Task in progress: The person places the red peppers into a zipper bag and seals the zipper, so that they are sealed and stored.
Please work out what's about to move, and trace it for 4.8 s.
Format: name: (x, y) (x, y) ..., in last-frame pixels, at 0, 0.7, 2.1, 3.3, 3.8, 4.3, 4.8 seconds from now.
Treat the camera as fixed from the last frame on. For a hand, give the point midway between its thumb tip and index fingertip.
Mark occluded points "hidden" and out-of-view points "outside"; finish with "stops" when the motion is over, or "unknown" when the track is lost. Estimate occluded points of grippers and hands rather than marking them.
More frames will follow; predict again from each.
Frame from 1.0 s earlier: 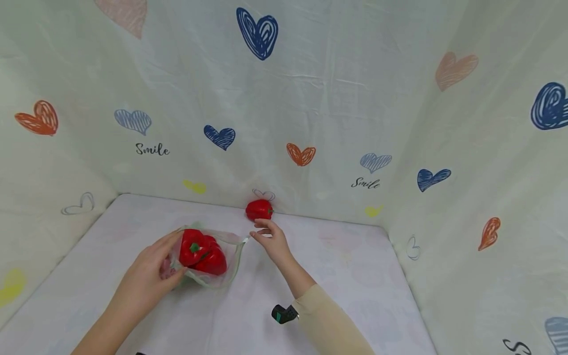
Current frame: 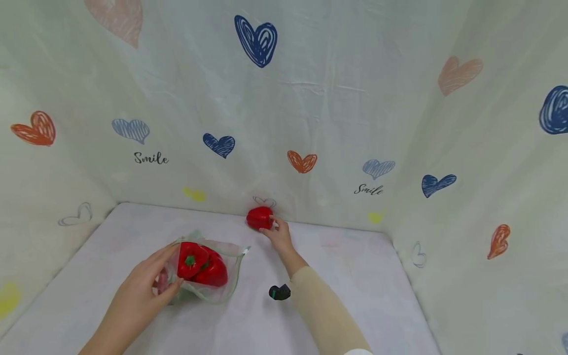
red bell pepper: (259, 218) (260, 217) (258, 220) (230, 221) (210, 243) (202, 252) (201, 243)
clear zipper bag with green trim and peppers inside: (204, 270) (204, 270) (199, 267) (194, 255) (190, 253) stops
left hand: (176, 267) (176, 269) (173, 254) (173, 233) (172, 228) (171, 230) (176, 236)
right hand: (262, 224) (258, 220) (257, 220) (237, 222) (216, 244) (209, 253) (202, 246)

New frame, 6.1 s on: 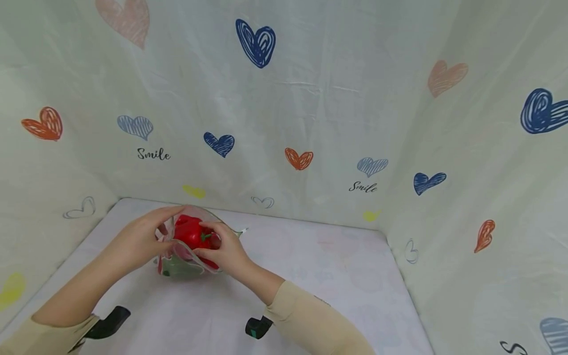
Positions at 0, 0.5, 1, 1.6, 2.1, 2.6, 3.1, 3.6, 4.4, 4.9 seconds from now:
red bell pepper: (194, 234) (194, 236) (194, 235) (192, 236) (193, 237) (192, 239) (194, 242) (191, 230) (208, 232) (217, 239)
clear zipper bag with green trim and peppers inside: (191, 247) (191, 247) (193, 247) (194, 246) (194, 247) (194, 248) (194, 249) (195, 243) (217, 243) (236, 249)
left hand: (176, 230) (173, 227) (172, 228) (168, 228) (168, 229) (168, 233) (164, 247) (148, 236) (155, 220) (169, 209)
right hand: (191, 239) (198, 240) (213, 240) (230, 231) (235, 231) (231, 234) (233, 237) (237, 232) (268, 216) (290, 210)

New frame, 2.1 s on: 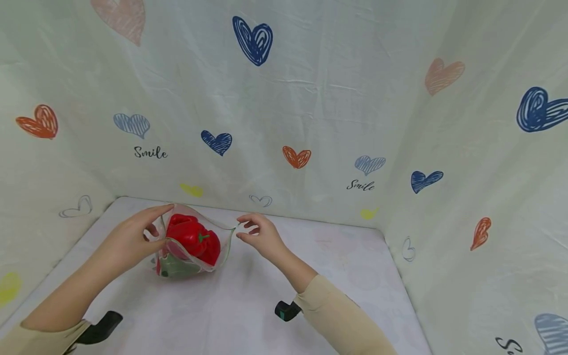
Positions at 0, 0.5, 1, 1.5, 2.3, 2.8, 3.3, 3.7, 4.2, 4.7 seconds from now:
red bell pepper: (190, 236) (189, 238) (191, 241) (189, 229) (205, 231) (214, 238) hidden hidden hidden hidden
clear zipper bag with green trim and peppers inside: (192, 246) (191, 247) (191, 248) (192, 242) (215, 242) (234, 247) (248, 248) (245, 249) (245, 250) (248, 255)
left hand: (165, 228) (166, 232) (162, 246) (145, 235) (151, 219) (166, 207) (184, 203) (183, 205) (185, 207) (237, 230)
right hand: (232, 229) (229, 233) (231, 236) (235, 231) (266, 214) (288, 209) (304, 208) (307, 212) (307, 213) (306, 219)

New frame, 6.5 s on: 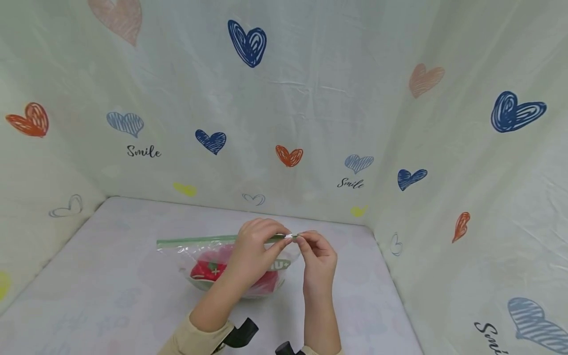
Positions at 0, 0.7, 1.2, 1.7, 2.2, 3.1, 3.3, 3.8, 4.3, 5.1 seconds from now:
clear zipper bag with green trim and peppers inside: (235, 266) (237, 265) (243, 264) (249, 262) (251, 260) (251, 258) (252, 257) stops
left hand: (289, 241) (272, 241) (251, 240) (226, 235) (202, 230) (189, 226) (189, 227) (205, 241) (214, 242) (215, 237)
right hand: (295, 238) (304, 237) (308, 238) (313, 238) (322, 238) (322, 230) (322, 222) (321, 215) (323, 221) (294, 270)

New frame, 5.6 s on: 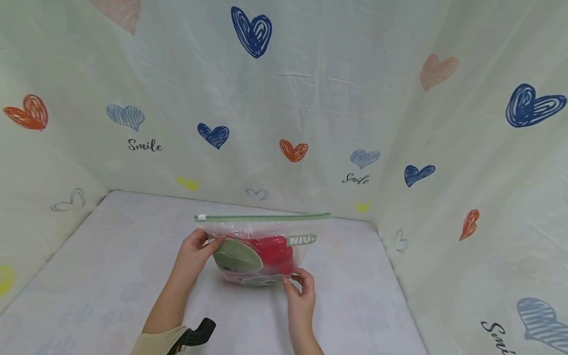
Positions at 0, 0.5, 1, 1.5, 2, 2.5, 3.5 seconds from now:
clear zipper bag with green trim and peppers inside: (257, 250) (243, 242) (230, 233) (245, 235) (259, 239) (261, 245) (271, 250)
left hand: (218, 234) (202, 232) (196, 228) (218, 240) (241, 248) (258, 263) (247, 272)
right hand: (286, 277) (270, 261) (258, 241) (279, 235) (282, 239) (295, 245) (317, 242)

